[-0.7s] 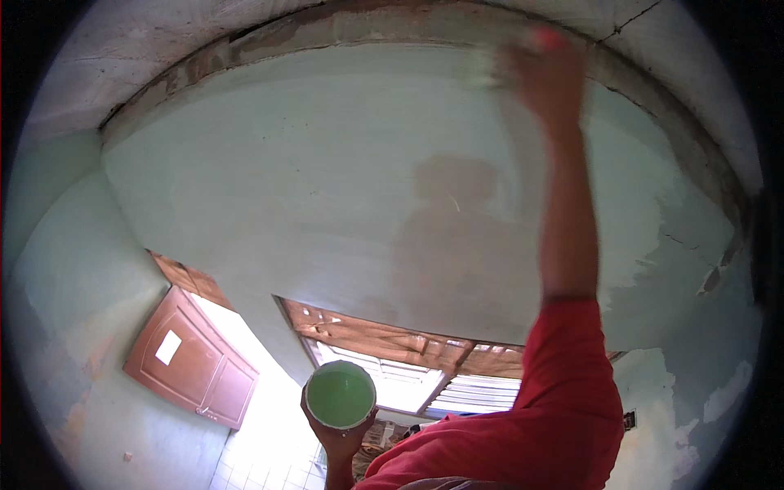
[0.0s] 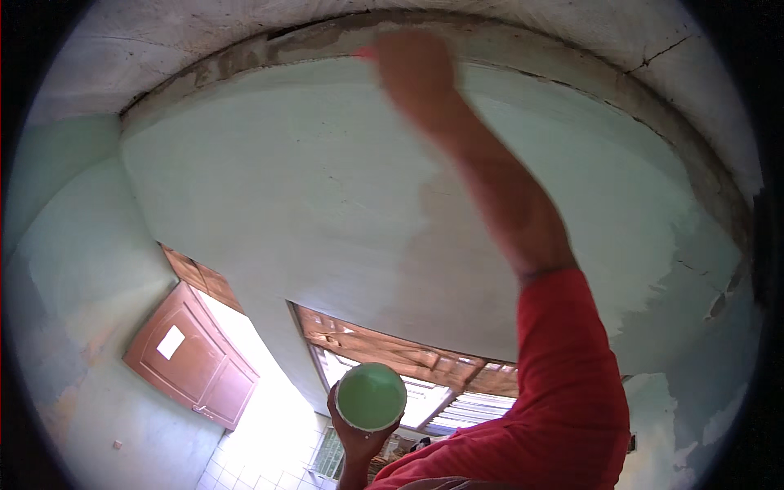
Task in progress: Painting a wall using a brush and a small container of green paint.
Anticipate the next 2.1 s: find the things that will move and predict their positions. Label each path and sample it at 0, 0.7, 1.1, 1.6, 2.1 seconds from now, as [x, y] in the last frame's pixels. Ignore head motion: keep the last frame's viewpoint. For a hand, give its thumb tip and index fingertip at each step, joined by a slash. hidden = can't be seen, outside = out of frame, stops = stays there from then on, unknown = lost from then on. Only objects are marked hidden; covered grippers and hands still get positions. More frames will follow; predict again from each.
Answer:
small round container of green paint: [370, 397] [337, 401] [353, 395] [326, 416] [339, 399]
paintbrush with red handle: [382, 56] [649, 133] [583, 87] [274, 59] [699, 177]
left hand: [401, 417]/[343, 383] [370, 423]/[312, 393] [381, 413]/[324, 382] [364, 431]/[300, 411] [368, 416]/[312, 393]
right hand: [359, 59]/[379, 57] [661, 139]/[663, 121] [569, 83]/[571, 76] [268, 68]/[270, 67] [705, 206]/[709, 191]

